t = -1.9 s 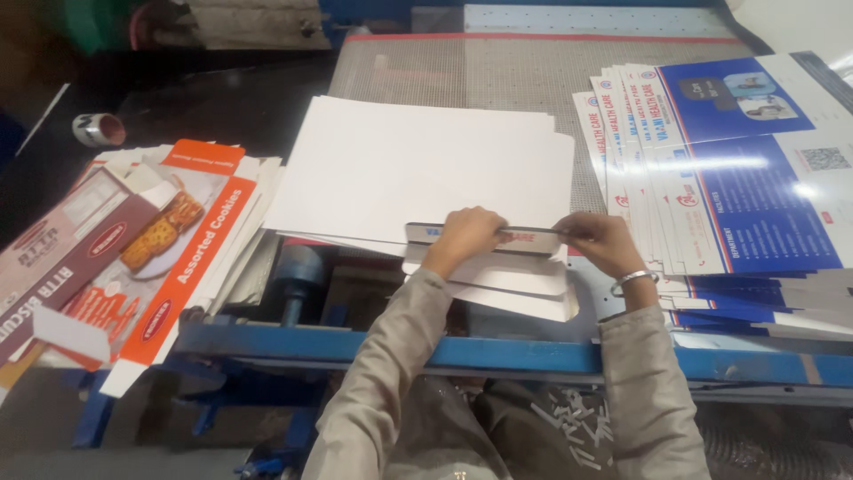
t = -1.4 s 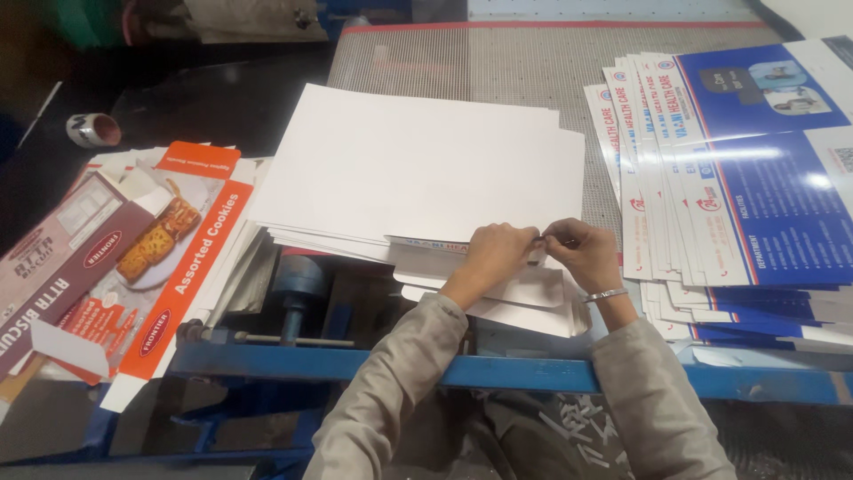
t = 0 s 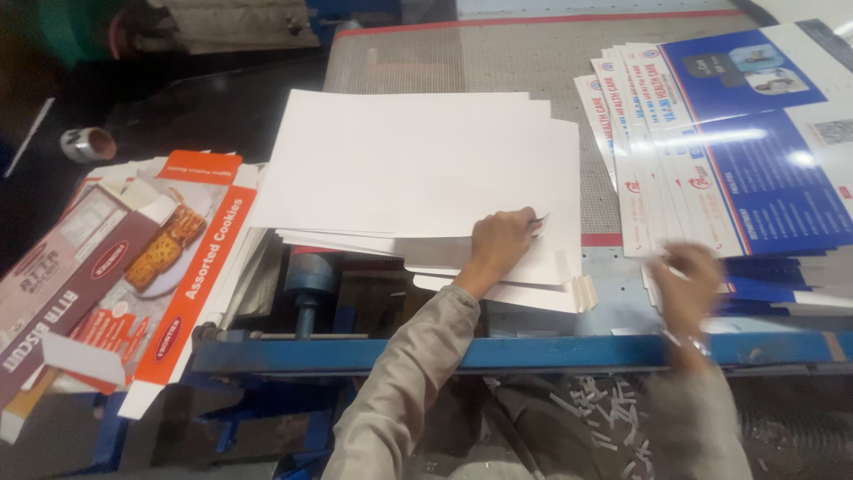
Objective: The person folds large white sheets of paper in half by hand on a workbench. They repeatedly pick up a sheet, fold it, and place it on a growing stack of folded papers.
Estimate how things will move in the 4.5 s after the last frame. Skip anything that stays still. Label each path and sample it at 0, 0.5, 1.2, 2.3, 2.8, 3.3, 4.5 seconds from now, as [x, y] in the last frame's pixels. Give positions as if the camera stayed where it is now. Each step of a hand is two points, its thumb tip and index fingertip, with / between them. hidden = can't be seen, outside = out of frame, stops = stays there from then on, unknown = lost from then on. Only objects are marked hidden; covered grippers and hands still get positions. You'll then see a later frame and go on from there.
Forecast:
white folder sheet with blue printed side: [408, 167] [425, 166] [417, 164] [420, 164] [422, 164] [422, 157] [439, 148]
left hand: [540, 222]/[531, 225] [556, 224]/[544, 227] [479, 216]/[452, 204] [478, 212]/[467, 179] [487, 210]/[487, 182] [488, 226]/[478, 189] [420, 201]/[419, 191]
right hand: [655, 265]/[664, 256] [580, 245]/[582, 237] [554, 233]/[559, 230] [490, 195]/[504, 151] [511, 176]/[515, 142] [523, 250]/[523, 224] [566, 217]/[551, 216]

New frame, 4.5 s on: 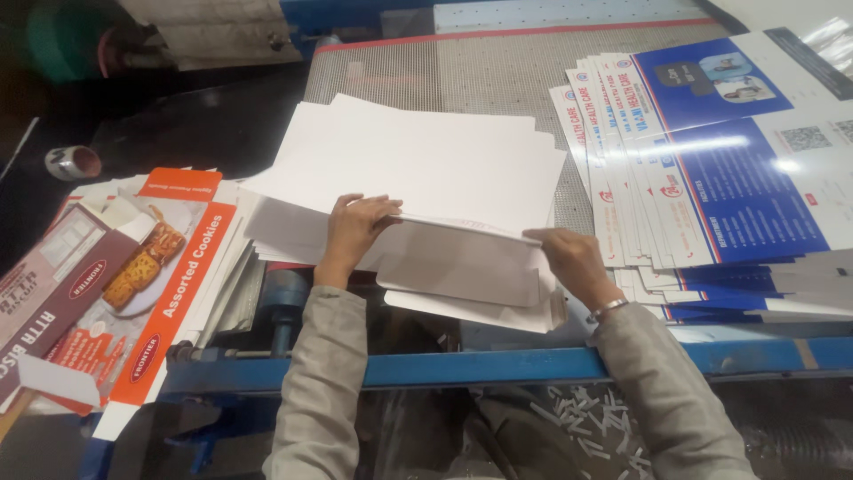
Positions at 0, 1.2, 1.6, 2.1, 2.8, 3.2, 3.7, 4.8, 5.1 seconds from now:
white folder sheet with blue printed side: [416, 171] [710, 156] stops
white folder sheet with blue printed side: [433, 264] [433, 264] [411, 187] [405, 183] [403, 181] [403, 174] [406, 175] [395, 180] [397, 182]
left hand: [400, 221]/[398, 212] [503, 320]/[499, 258] [511, 318]/[506, 263] [515, 320]/[509, 264] [494, 248]/[491, 242] [489, 256]/[491, 253] [493, 245]/[487, 244] stops

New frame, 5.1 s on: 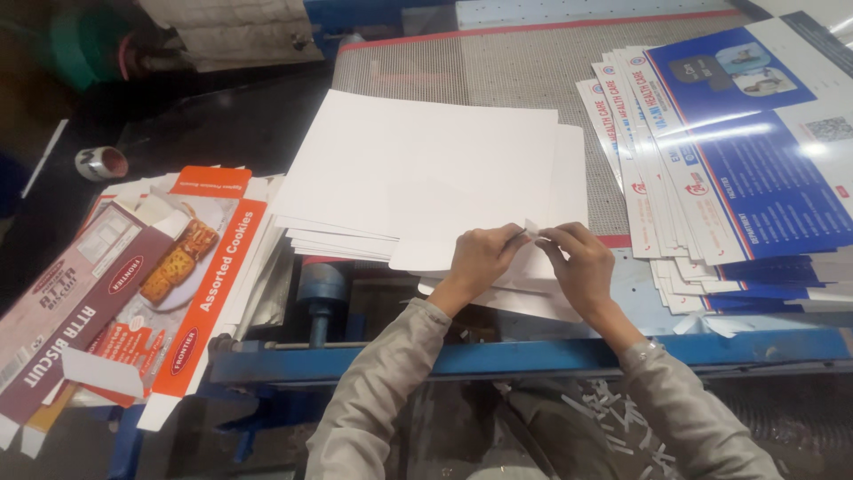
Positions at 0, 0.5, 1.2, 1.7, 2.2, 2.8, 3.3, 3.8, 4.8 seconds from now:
white folder sheet with blue printed side: [426, 173] [427, 174] [430, 179] [434, 181] [432, 174] [430, 171] [440, 157] [452, 159] [457, 156]
left hand: [529, 236]/[521, 236] [460, 222]/[439, 210] [468, 228]/[468, 204] [464, 239]/[467, 225] [528, 248]/[527, 205] [533, 237]/[531, 209] [546, 228]/[531, 220] [559, 229]/[539, 231] [555, 215]/[548, 214]
right hand: [539, 241]/[544, 234] [563, 243]/[565, 239] [544, 230]/[546, 215] [469, 218]/[480, 178] [496, 217]/[509, 175] [554, 257]/[541, 219] [545, 234]/[547, 221] [553, 229]/[555, 225] [545, 234]/[547, 225]

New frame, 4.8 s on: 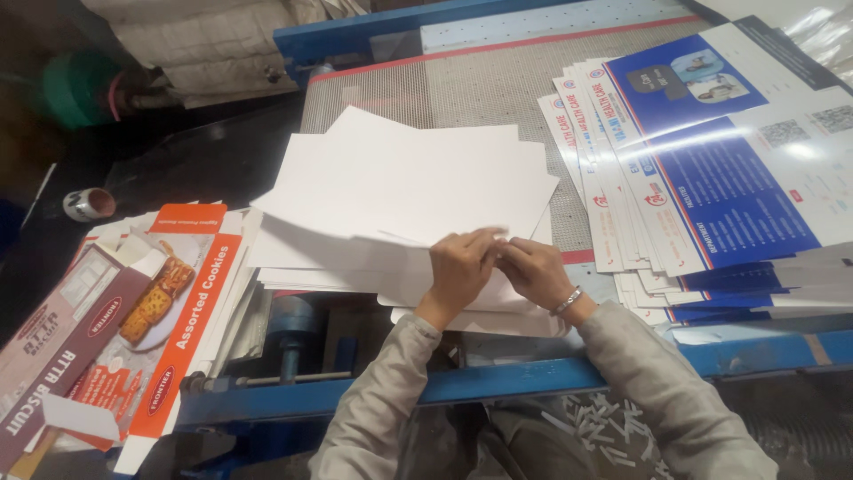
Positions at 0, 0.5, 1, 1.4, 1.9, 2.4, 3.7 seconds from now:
white folder sheet with blue printed side: [411, 184] [513, 176] [679, 163] stops
white folder sheet with blue printed side: [367, 259] [367, 259] [367, 259] [380, 205] [382, 199] [383, 203] [367, 202]
left hand: [502, 242]/[498, 240] [498, 257]/[461, 200] [518, 317]/[498, 267] [503, 284]/[495, 273] [490, 265]/[484, 261] [488, 265]/[480, 264] [496, 260]/[487, 258]

